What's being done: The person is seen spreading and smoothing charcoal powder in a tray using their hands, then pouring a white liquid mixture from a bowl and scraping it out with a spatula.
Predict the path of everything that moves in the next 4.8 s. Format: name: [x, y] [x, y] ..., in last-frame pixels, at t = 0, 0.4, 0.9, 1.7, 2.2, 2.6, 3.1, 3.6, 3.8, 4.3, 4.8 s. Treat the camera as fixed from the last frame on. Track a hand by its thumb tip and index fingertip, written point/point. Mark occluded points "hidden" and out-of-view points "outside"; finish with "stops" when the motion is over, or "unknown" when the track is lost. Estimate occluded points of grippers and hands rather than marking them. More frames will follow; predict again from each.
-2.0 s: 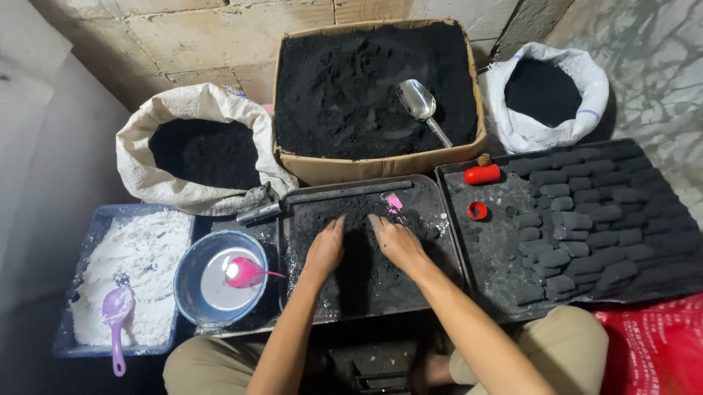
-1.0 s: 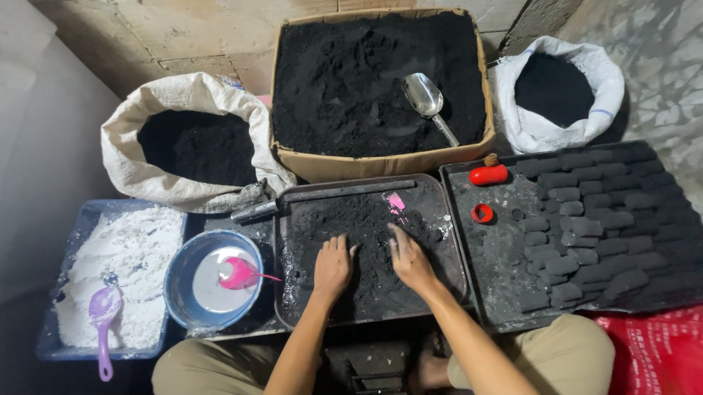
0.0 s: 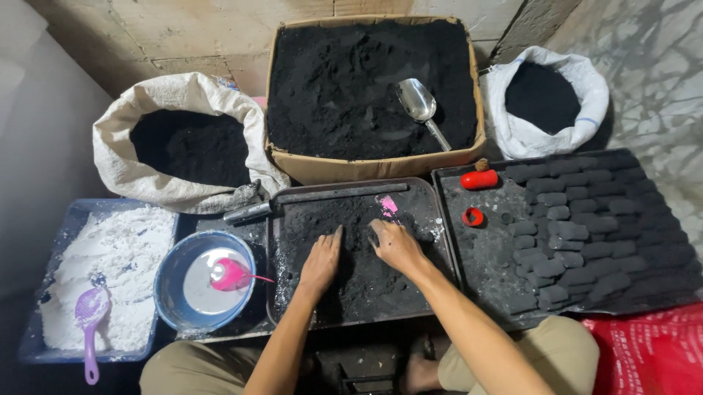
left hand: [332, 253]/[339, 228] [344, 231]/[336, 234] [327, 249]/[334, 228] [349, 252]/[345, 233] [346, 250]/[342, 252] [350, 256]/[348, 241] [361, 268]/[355, 238] [349, 252]/[341, 251] [335, 248]/[335, 247] [337, 245]/[333, 231] [330, 242]/[331, 243]
right hand: [372, 241]/[370, 230] [371, 236]/[376, 235] [376, 237]/[377, 238] [364, 239]/[371, 244] [358, 276]/[354, 235] [360, 264]/[357, 246] [369, 246]/[369, 233] [373, 238]/[375, 235] [373, 242]/[374, 234] [363, 239]/[369, 242] [368, 248]/[369, 224]

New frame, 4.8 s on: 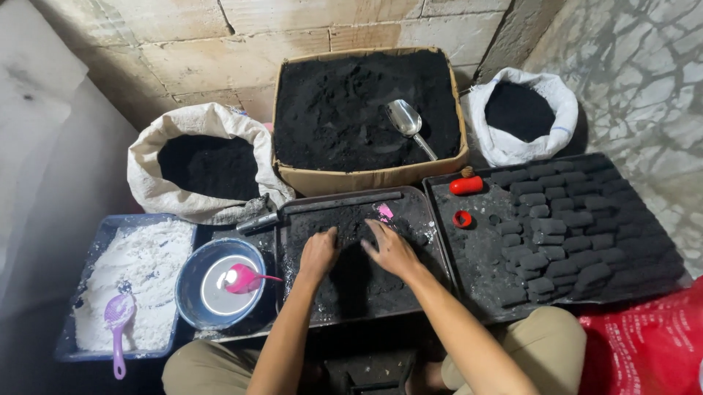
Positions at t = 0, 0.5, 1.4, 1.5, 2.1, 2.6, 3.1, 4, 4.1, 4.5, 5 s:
left hand: [333, 242]/[333, 243] [364, 256]/[329, 221] [345, 252]/[339, 250] [339, 253]/[336, 248] [337, 246]/[340, 228] [351, 241]/[343, 245] [348, 249]/[345, 228] [360, 243]/[353, 246] [356, 240]/[352, 245] [348, 247]/[341, 245] [340, 252]/[339, 241]
right hand: [365, 244]/[366, 223] [358, 283]/[370, 227] [363, 251]/[355, 246] [367, 249]/[358, 243] [366, 242]/[364, 236] [365, 240]/[365, 241] [355, 253]/[353, 227] [351, 270]/[358, 243] [353, 265]/[356, 245] [356, 262]/[353, 249] [361, 251]/[360, 239]

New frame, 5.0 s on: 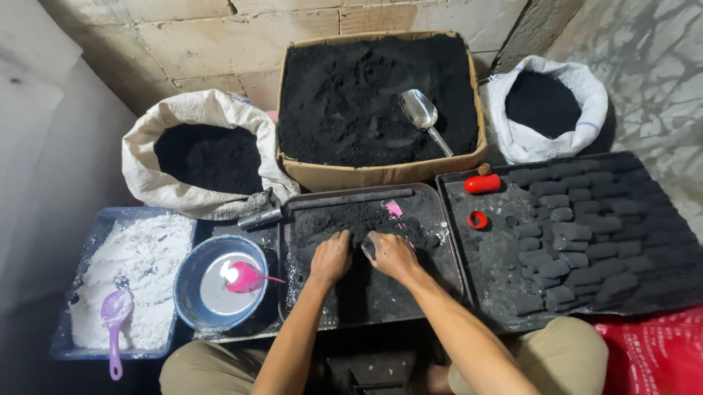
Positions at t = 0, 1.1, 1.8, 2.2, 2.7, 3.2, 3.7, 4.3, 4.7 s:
left hand: [347, 252]/[346, 241] [349, 240]/[344, 239] [357, 249]/[350, 233] [382, 293]/[350, 237] [365, 245]/[356, 238] [376, 242]/[370, 221] [359, 241]/[354, 249] [349, 255]/[350, 239] [351, 250]/[355, 227]
right hand: [370, 253]/[369, 239] [375, 247]/[377, 247] [364, 279]/[378, 227] [357, 293]/[366, 237] [364, 272]/[362, 245] [351, 273]/[376, 217] [364, 273]/[362, 246] [376, 248]/[370, 235] [376, 244]/[369, 226]

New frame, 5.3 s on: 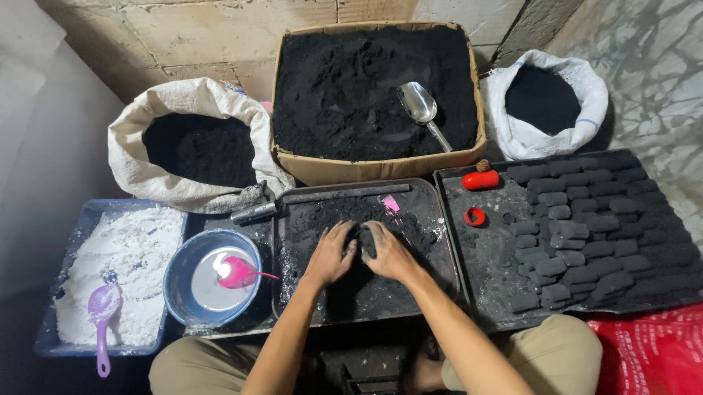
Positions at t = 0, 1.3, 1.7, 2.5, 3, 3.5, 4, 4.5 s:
left hand: [356, 244]/[355, 223] [349, 239]/[343, 247] [350, 249]/[345, 235] [335, 234]/[339, 226] [343, 252]/[336, 239] [346, 256]/[335, 234] [349, 259]/[336, 239] [359, 267]/[341, 238]
right hand: [361, 252]/[363, 226] [359, 266]/[353, 247] [373, 250]/[364, 234] [361, 261]/[374, 221] [352, 266]/[345, 243] [351, 285]/[353, 226] [356, 294]/[368, 234] [350, 276]/[347, 231]

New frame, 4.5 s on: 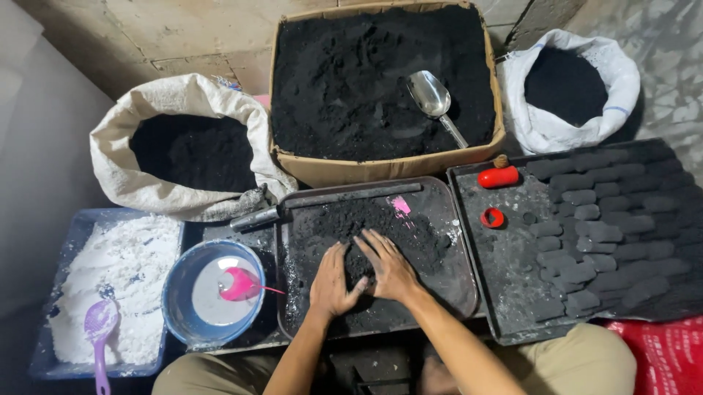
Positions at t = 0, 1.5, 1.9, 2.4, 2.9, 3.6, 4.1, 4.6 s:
flat light pink spatula: [406, 218] [406, 218] [399, 228] [427, 207] [443, 209] stops
left hand: [369, 280]/[348, 247] [373, 232]/[366, 208] [365, 221]/[362, 209] [351, 229]/[344, 211] [368, 233]/[367, 218] [359, 233]/[362, 232] [375, 276]/[354, 232] [363, 240]/[355, 244]
right hand: [358, 289]/[355, 240] [407, 243]/[418, 231] [412, 247]/[418, 245] [419, 239]/[426, 232] [369, 241]/[370, 219] [375, 274]/[364, 240] [354, 290]/[362, 238] [366, 257]/[362, 238]

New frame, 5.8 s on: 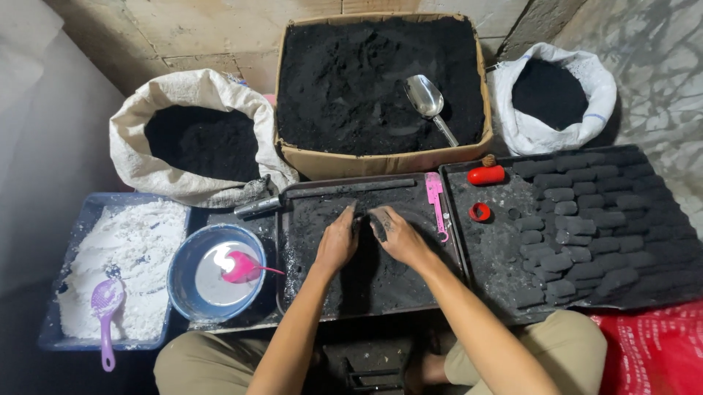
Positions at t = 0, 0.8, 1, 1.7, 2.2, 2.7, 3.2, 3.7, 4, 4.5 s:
round blue plastic bowl: [216, 273] [216, 273] [216, 273] [216, 273] [216, 273] [218, 270] [250, 252] [321, 215] [321, 206] [317, 203]
bright pink plastic scoop: [243, 267] [243, 267] [243, 267] [243, 267] [243, 267] [239, 269] [274, 253] [347, 223] [360, 217] [384, 230]
left hand: [360, 222]/[358, 203] [362, 237]/[354, 210] [368, 233]/[361, 218] [351, 227]/[349, 231] [327, 233]/[324, 244] [184, 298]/[170, 312] [200, 267]/[203, 274] [277, 214]/[277, 220] [282, 207]/[281, 212] [274, 207]/[274, 208]
right hand: [371, 224]/[368, 212] [363, 272]/[385, 217] [363, 265]/[365, 221] [389, 221]/[392, 226] [359, 231]/[365, 225] [242, 284]/[257, 264] [292, 254]/[296, 252] [369, 239]/[372, 234] [383, 247]/[387, 238] [407, 252]/[404, 245]

